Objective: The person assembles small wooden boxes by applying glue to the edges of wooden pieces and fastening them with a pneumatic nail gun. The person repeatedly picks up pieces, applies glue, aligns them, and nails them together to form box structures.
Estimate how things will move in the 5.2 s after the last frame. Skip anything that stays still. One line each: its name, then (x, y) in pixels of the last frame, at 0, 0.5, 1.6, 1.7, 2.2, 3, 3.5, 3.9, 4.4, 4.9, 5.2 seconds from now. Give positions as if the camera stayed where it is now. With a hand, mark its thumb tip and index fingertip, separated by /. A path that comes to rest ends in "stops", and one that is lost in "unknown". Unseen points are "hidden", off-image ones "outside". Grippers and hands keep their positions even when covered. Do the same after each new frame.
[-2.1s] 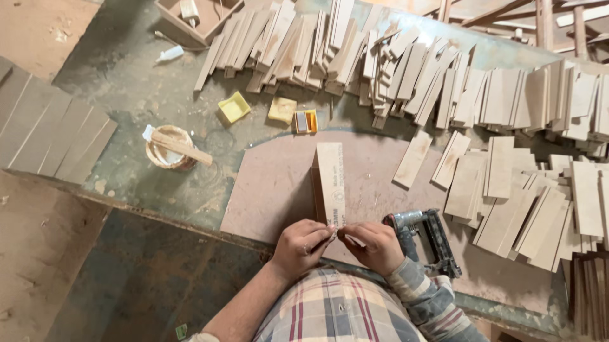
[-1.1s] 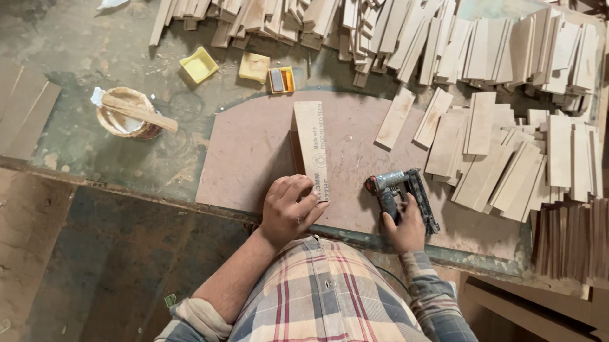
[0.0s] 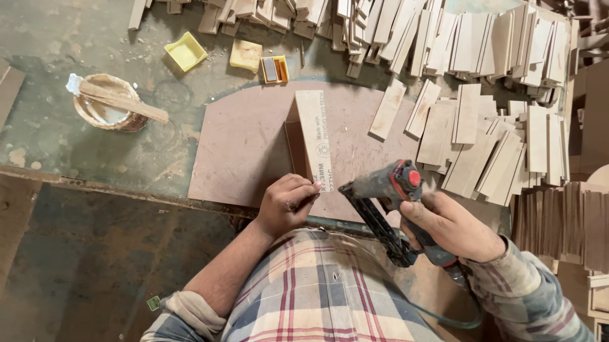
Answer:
shallow square wooden box: (309, 143) (312, 146) (312, 143) (312, 143) (314, 141) (281, 150) (310, 141) (309, 142) (311, 141) (310, 142) (305, 140)
pneumatic nail gun: (392, 209) (385, 210) (376, 207) (376, 206) (378, 208) (397, 186) (397, 186) (397, 186) (397, 186) (392, 186) (384, 184)
left hand: (315, 195)/(318, 190) (320, 195)/(323, 190) (318, 192)/(321, 180) (319, 191)/(321, 180) (318, 197)/(322, 180) (247, 177)/(236, 166) (300, 197)/(292, 165) (305, 193)/(305, 187) (306, 194)/(308, 186) (309, 193)/(306, 188) (304, 193)/(302, 187)
right hand: (406, 203)/(408, 226) (393, 203)/(403, 229) (385, 202)/(398, 230) (387, 203)/(399, 228) (387, 205)/(402, 234) (334, 200)/(343, 166) (317, 194)/(314, 172) (318, 193)/(316, 177) (320, 194)/(322, 184) (374, 203)/(399, 184) (377, 194)/(391, 179)

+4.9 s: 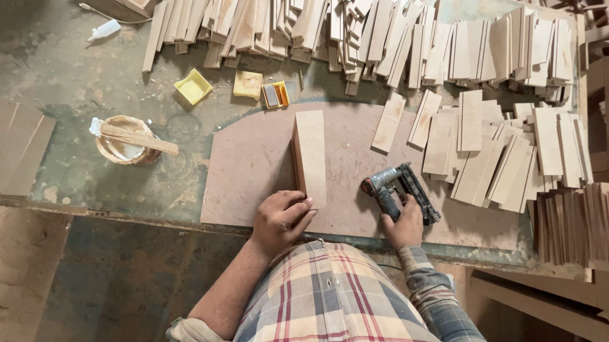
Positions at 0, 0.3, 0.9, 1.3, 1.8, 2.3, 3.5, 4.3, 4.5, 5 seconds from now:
pneumatic nail gun: (400, 195) (392, 193) (382, 216) (367, 218) (366, 221) (367, 217) (362, 216) (361, 216) (361, 215) (365, 211)
left hand: (312, 209)/(308, 205) (307, 209)/(304, 204) (310, 208)/(311, 202) (320, 209)/(310, 208) (317, 204)/(310, 208) (319, 205)/(311, 207) (314, 205)/(315, 189) (312, 204)/(306, 203) (312, 205)/(304, 206) (316, 208)/(315, 183)
right hand: (384, 213)/(408, 192) (386, 203)/(400, 187) (394, 211)/(396, 232) (375, 215)/(394, 244) (372, 220)/(384, 237) (371, 213)/(389, 239) (368, 211)/(385, 238) (364, 213)/(385, 239) (364, 211)/(385, 239) (371, 204)/(385, 230)

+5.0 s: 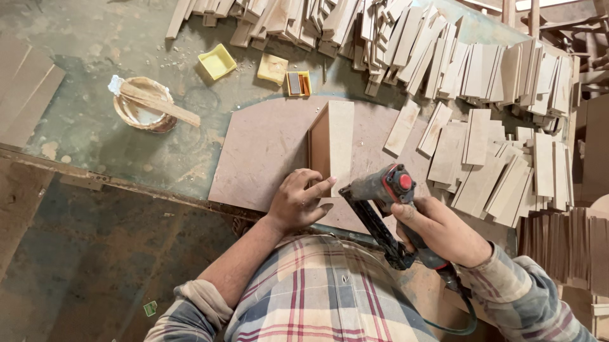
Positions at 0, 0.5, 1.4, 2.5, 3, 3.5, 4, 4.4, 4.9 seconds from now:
shallow square wooden box: (333, 148) (334, 147) (305, 164) (109, 86) outside outside outside outside hidden
pneumatic nail gun: (390, 211) (383, 210) (405, 202) hidden hidden hidden hidden hidden (393, 192)
left hand: (329, 204)/(334, 180) (330, 203)/(336, 180) (268, 189)/(262, 161) outside outside outside outside outside (117, 78)/(122, 78)
right hand: (394, 205)/(403, 231) (387, 206)/(397, 231) (380, 196)/(391, 182) (236, 93)/(228, 57) outside outside outside outside (273, 198)/(277, 195)

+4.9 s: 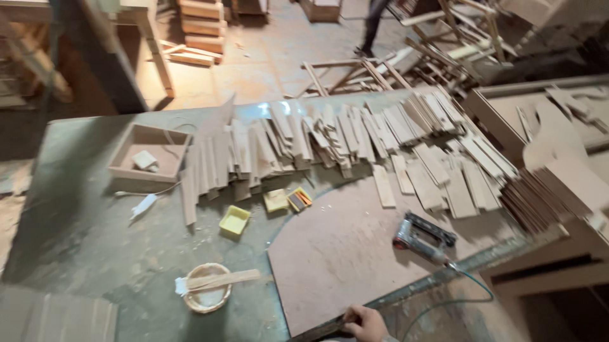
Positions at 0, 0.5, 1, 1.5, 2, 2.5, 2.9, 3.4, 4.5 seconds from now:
flat wooden slat: hidden hidden hidden (470, 222) (481, 250) (388, 253) (371, 276) stops
narrow wooden slat: hidden hidden hidden (315, 151) (320, 149) (364, 246) (372, 263) (375, 278) (373, 274)
left hand: (167, 302)/(168, 300) (321, 296)/(317, 291) (349, 298)/(344, 296) (345, 258)/(341, 258) (334, 177)/(319, 175) (368, 280)/(357, 271) (378, 288)/(361, 261) (370, 293)/(370, 271) (370, 288)/(366, 270)
right hand: (343, 325)/(344, 320) (399, 312)/(392, 307) (460, 227)/(476, 218) (460, 240)/(472, 236) (473, 250)/(474, 252) (390, 269)/(388, 244) (373, 291)/(361, 269) (361, 289)/(355, 269) (356, 290)/(353, 269)

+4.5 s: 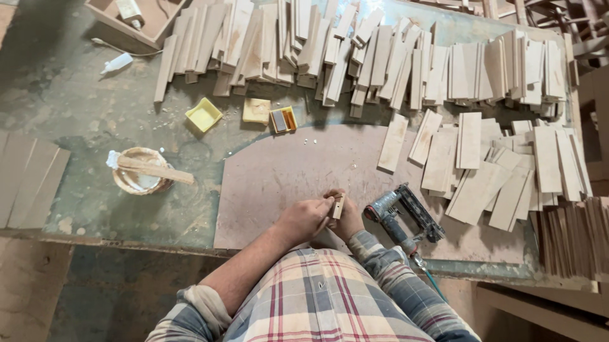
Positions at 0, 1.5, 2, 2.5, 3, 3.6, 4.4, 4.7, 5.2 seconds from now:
wooden glue spreader stick: (151, 168) (151, 168) (151, 168) (151, 168) (151, 168) (177, 150) (159, 169) (160, 177) (231, 179)
flat wooden slat: (339, 207) (333, 206) (301, 181) (297, 180) (237, 213) (179, 243) (173, 250) (175, 253) (196, 216)
narrow wooden slat: (335, 206) (329, 206) (297, 188) (292, 188) hidden hidden hidden hidden hidden
left hand: (329, 218)/(332, 200) (335, 211)/(320, 214) (288, 175)/(292, 195) (283, 179)/(287, 199) (240, 224)/(240, 226) (181, 254)/(184, 256) (174, 260)/(173, 261) (178, 262)/(176, 268) (196, 232)/(191, 231)
right hand: (322, 214)/(328, 195) (323, 211)/(330, 190) (326, 212)/(338, 186) (330, 204)/(334, 184) (282, 195)/(284, 180) (200, 156)/(195, 155) (176, 167)/(179, 166) (178, 170)/(178, 169) (246, 177)/(247, 174)

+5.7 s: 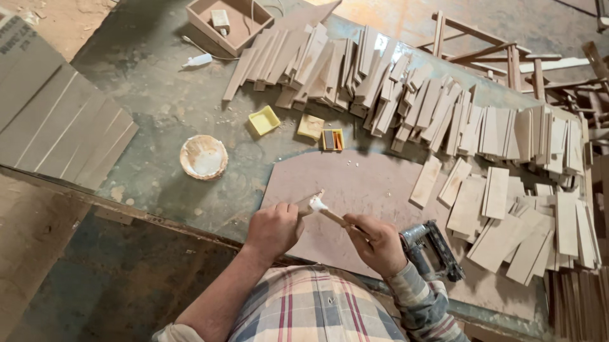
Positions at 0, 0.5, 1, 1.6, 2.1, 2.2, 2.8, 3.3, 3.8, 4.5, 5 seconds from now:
wooden glue spreader stick: (336, 218) (352, 220) (350, 219) (359, 217) (378, 224) (373, 222) (371, 228) (374, 209) (379, 199) (357, 205) (265, 181)
flat wooden slat: (306, 204) (309, 213) (308, 215) (310, 214) (298, 194) (305, 196) (309, 191) (308, 190) (308, 192) (292, 196) (219, 239)
left hand: (300, 220)/(290, 220) (303, 223)/(293, 225) (305, 221)/(293, 226) (302, 226)/(293, 227) (281, 195)/(290, 203) (287, 195)/(295, 203) (292, 194)/(299, 202) (292, 192)/(298, 200) (293, 193)/(299, 202) (276, 201)/(282, 209) (203, 247)/(215, 240)
right hand: (349, 229)/(347, 218) (359, 229)/(354, 219) (358, 227)/(355, 217) (361, 228)/(359, 221) (375, 232)/(373, 217) (371, 230)/(368, 216) (372, 232)/(366, 222) (371, 225)/(367, 214) (375, 215)/(372, 202) (360, 217)/(353, 207) (287, 188)/(277, 173)

